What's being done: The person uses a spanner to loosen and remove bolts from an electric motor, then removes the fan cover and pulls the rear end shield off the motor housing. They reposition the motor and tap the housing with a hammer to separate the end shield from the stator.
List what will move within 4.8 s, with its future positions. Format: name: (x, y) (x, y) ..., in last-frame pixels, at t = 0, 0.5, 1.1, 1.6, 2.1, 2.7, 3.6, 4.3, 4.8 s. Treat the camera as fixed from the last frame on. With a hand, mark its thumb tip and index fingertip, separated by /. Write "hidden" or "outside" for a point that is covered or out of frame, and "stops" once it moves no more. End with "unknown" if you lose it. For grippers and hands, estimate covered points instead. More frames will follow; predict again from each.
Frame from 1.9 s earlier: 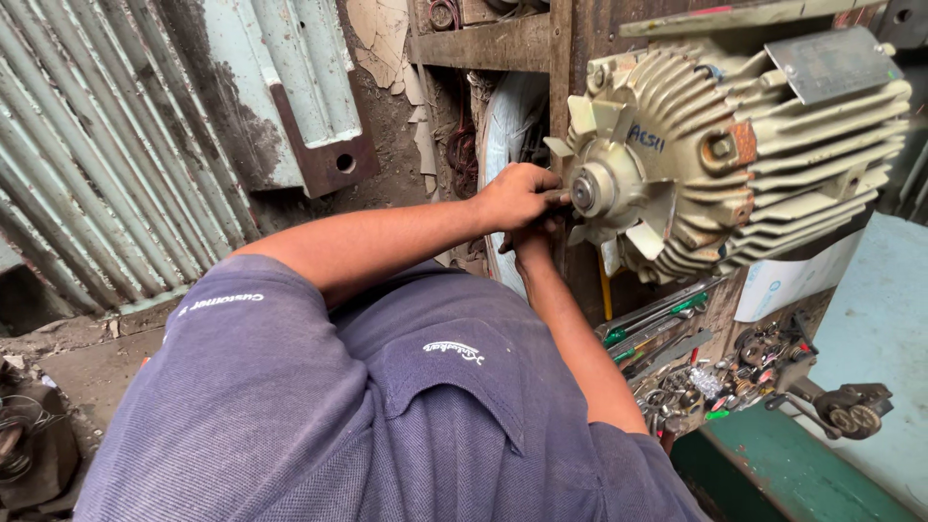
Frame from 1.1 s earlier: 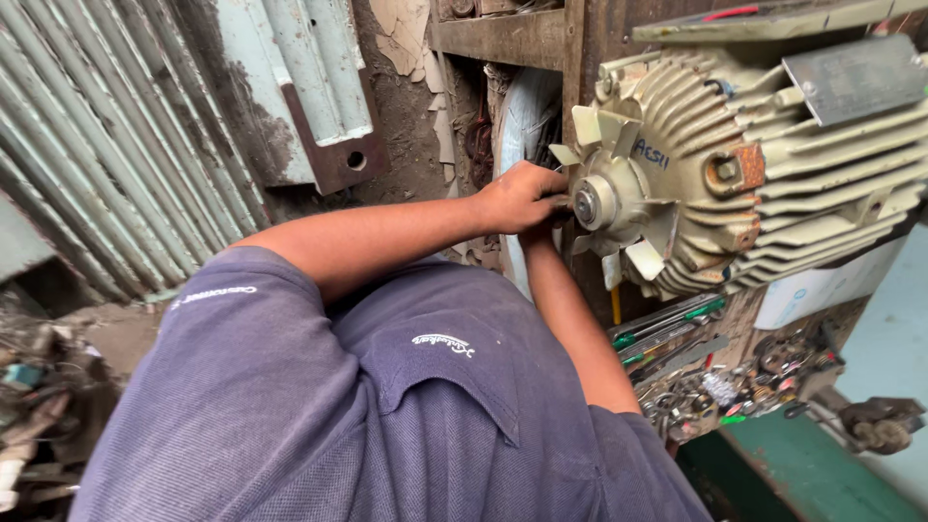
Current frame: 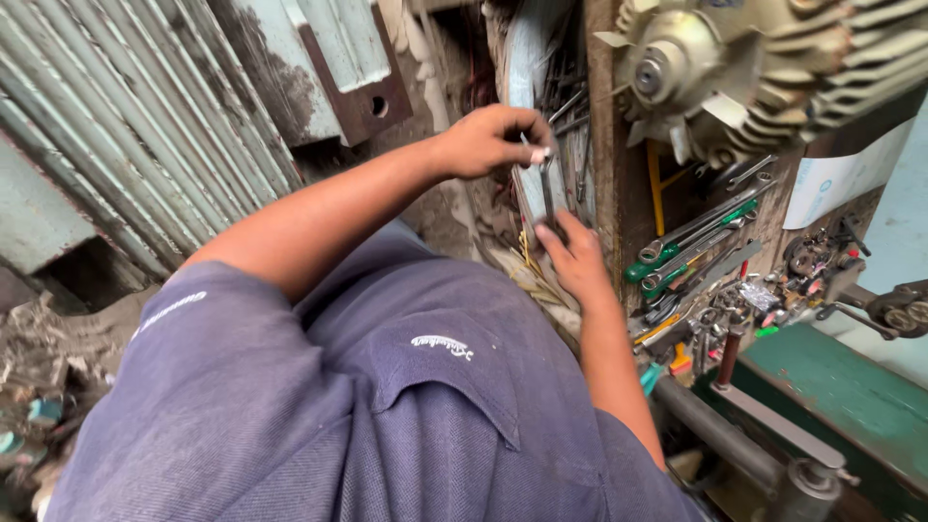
steel ring spanner: (547, 196) (585, 347) (608, 448) (623, 424) (672, 303) (698, 299) stops
left hand: (550, 161)/(554, 154) (587, 284)/(586, 297) (622, 385)/(617, 385) (614, 360)/(618, 372) (648, 225)/(650, 241) outside (520, 23)/(521, 90) (603, 105)/outside (600, 86)/outside
right hand: (539, 227)/(539, 224) (571, 357)/(564, 345) (592, 459)/(594, 436) (605, 437)/(613, 414) (626, 311)/(636, 306) (688, 231)/(719, 230) (737, 175)/(779, 172) (730, 147)/(779, 139) (719, 166)/(763, 153)

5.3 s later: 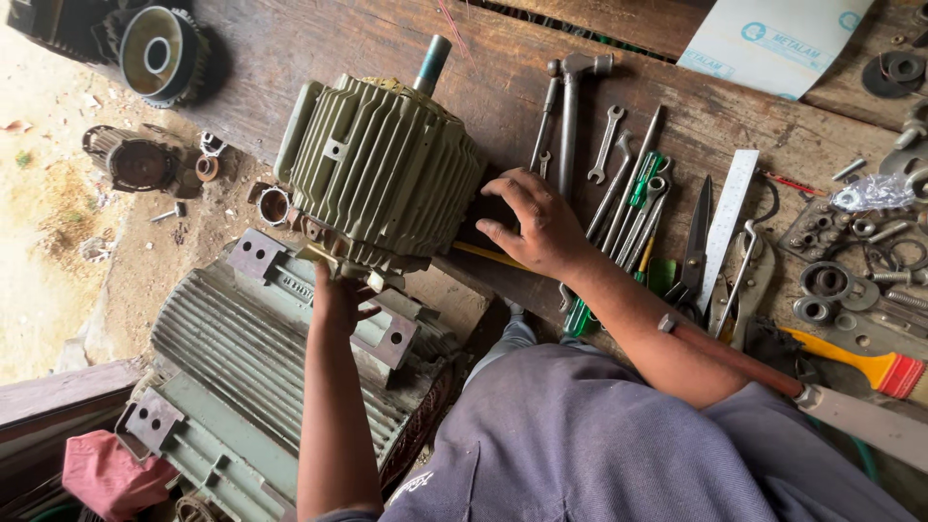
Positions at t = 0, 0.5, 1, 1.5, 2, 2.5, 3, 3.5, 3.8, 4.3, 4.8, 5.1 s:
pale green finned electric motor: (384, 174) (384, 174) (375, 159) (357, 137) (328, 126) (332, 104) (317, 90) (336, 121) (359, 143) (351, 152) (379, 160) (423, 170)
left hand: (317, 246)/(361, 254) (378, 236)/(289, 209) (415, 184)/(322, 145) (356, 177)/(300, 108) (292, 167)/(239, 170) (268, 113)/(240, 96) (227, 59)/(223, 21) (258, 59)/(282, 19) (285, 71)/(316, 50) (289, 66)/(329, 74) (305, 82)/(353, 88) (348, 95)/(391, 108)
right hand: (480, 223)/(488, 189) (456, 187)/(485, 139) (449, 234)/(477, 117) (400, 250)/(436, 173) (445, 165)/(453, 122) (400, 228)/(421, 197) (296, 11)/outside (369, 87)/(382, 58) (405, 133)/(419, 119) (381, 137)/(405, 145) (421, 134)/(448, 148) (473, 151)/(494, 164)

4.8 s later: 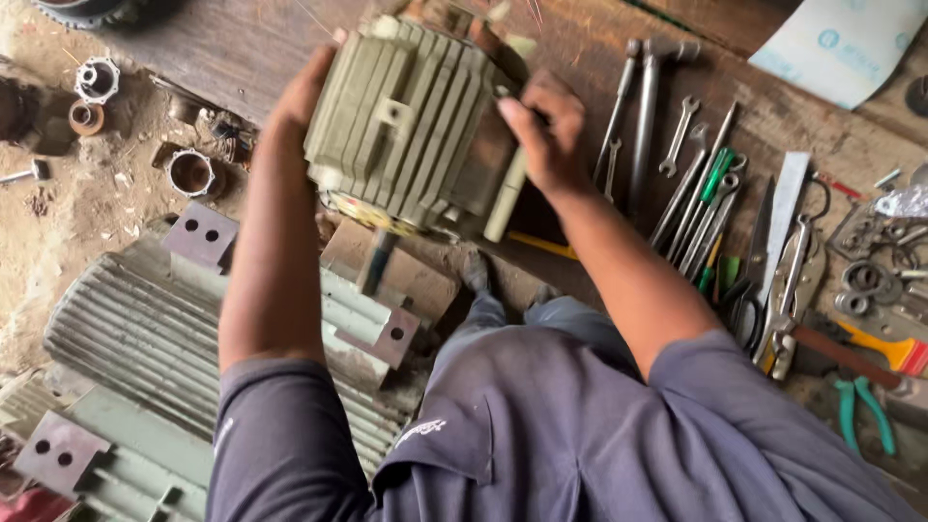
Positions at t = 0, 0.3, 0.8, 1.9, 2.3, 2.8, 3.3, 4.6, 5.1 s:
pale green finned electric motor: (413, 130) (465, 146) (529, 146) (495, 134) (502, 215) stops
round finned end shield with blue rim: (87, 9) (87, 9) (87, 9) (182, 103) (307, 340) (404, 505) (444, 492) (474, 457) (501, 454)
left hand: (340, 21)/(389, 38) (394, 46)/(432, 69) outside (177, 124)/(188, 129) (297, 383)/(298, 358) outside/(349, 484) outside/(383, 509) (401, 378)/(447, 350) (440, 434)/(445, 400)
right hand: (510, 106)/(533, 126) (569, 132)/(586, 148) (602, 142)/(636, 105) (528, 148)/(581, 103) (455, 422)/(453, 392) (477, 488)/(449, 395) (519, 444)/(489, 384) outside/(534, 475) (550, 489)/(569, 408)

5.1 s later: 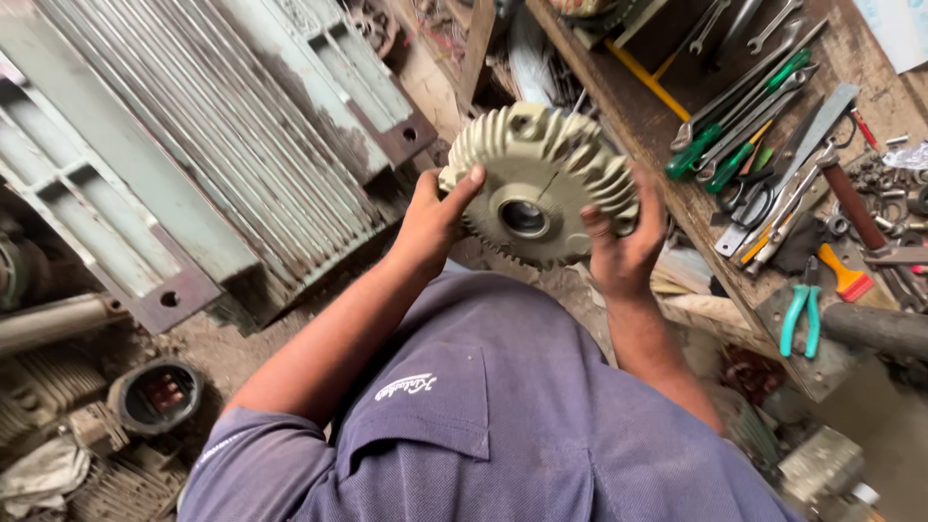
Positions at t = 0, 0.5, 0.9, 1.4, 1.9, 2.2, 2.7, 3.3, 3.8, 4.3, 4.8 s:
round finned end shield with blue rim: (539, 186) (468, 148) (454, 105) (461, 99) (464, 72) (467, 64) (469, 54) (521, 22) outside outside outside
left hand: (469, 170)/(463, 174) (405, 127)/(412, 98) (421, 69)/(439, 70) (442, 73)/(460, 79) (438, 35)/(459, 43) (433, 29)/(453, 41) (410, 36)/(434, 49) (465, 1)/(469, 17) outside outside outside
right hand: (586, 216)/(621, 167) (482, 210)/(534, 162) (464, 143)/(500, 92) (478, 125)/(506, 71) (483, 116)/(522, 66) (487, 103)/(537, 52) (503, 82)/(558, 33) (530, 70)/(592, 13) (547, 49)/outside (552, 43)/outside (554, 35)/outside

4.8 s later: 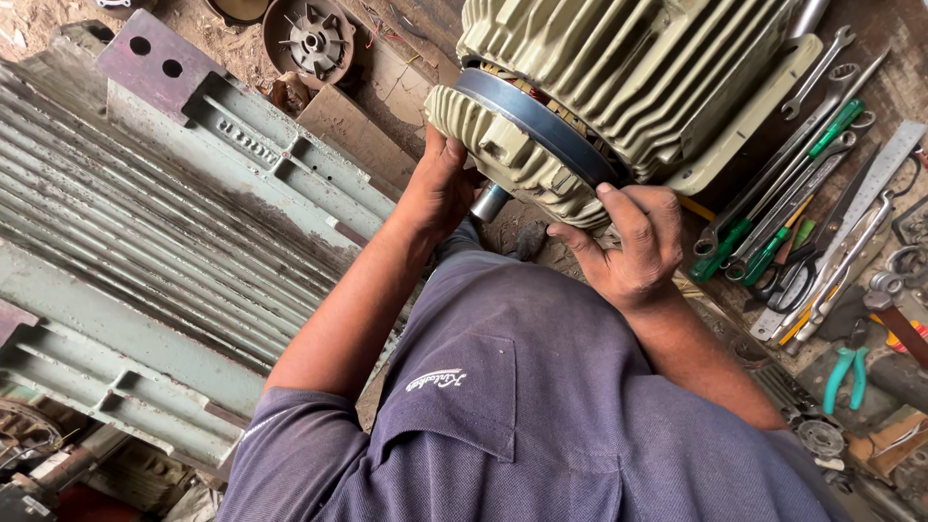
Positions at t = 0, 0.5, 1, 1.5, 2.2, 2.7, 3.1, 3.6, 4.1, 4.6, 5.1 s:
pale green finned electric motor: (638, 70) (638, 70) (638, 70) (638, 70) (638, 70) (638, 70) (638, 70) (638, 70) (648, 15) (563, 5) outside
round finned end shield with blue rim: (525, 145) (526, 145) (526, 146) (528, 145) (532, 140) (531, 139) (530, 141) (524, 152) (514, 171) (597, 151) (631, 109)
left hand: (453, 141)/(460, 94) (451, 136)/(466, 93) (454, 134)/(468, 88) (452, 136)/(478, 102) (456, 135)/(491, 103) (454, 137)/(501, 115) (447, 136)/(461, 95) outside outside (460, 45)/outside outside
right hand: (548, 227)/(604, 189) (547, 231)/(602, 183) (556, 221)/(612, 175) (556, 222)/(617, 173) (562, 224)/(611, 172) (560, 225)/(603, 171) (565, 228)/(627, 180) (540, 239)/(701, 189) (532, 232)/(668, 170) (633, 165)/(715, 5) (642, 151)/(764, 96)

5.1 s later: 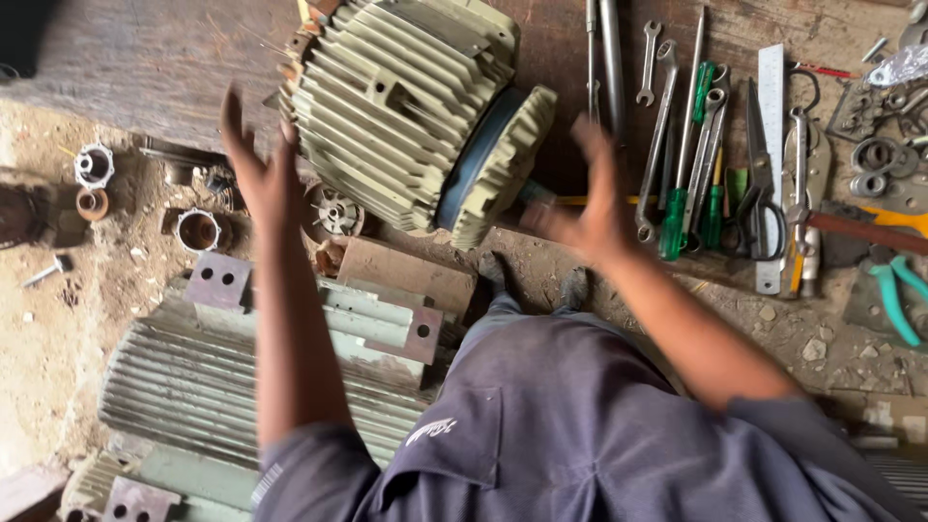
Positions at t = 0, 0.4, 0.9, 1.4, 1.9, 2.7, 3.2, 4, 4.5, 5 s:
round finned end shield with blue rim: (497, 167) (505, 167) (501, 90) (504, 99) (512, 104) (484, 118) (490, 116) stops
steel ball-peen hammer: (613, 65) (613, 65) (613, 65) (613, 65) (613, 65) (613, 65) (619, 66) (610, 192) (599, 192) (572, 194)
left hand: (295, 116)/(226, 82) (284, 41)/(310, 51) (271, 145)/(287, 140) (509, 117)/outside (520, 122)/(497, 5) (485, 84)/(474, 33) unknown
right hand: (531, 189)/(585, 109) (475, 253)/(544, 150) (542, 174)/(535, 39) (541, 176)/(529, 35) (560, 191)/(598, 119) outside (612, 82)/(632, 51) (625, 182)/(592, 213) (614, 184)/(575, 210) (591, 181)/(561, 214)

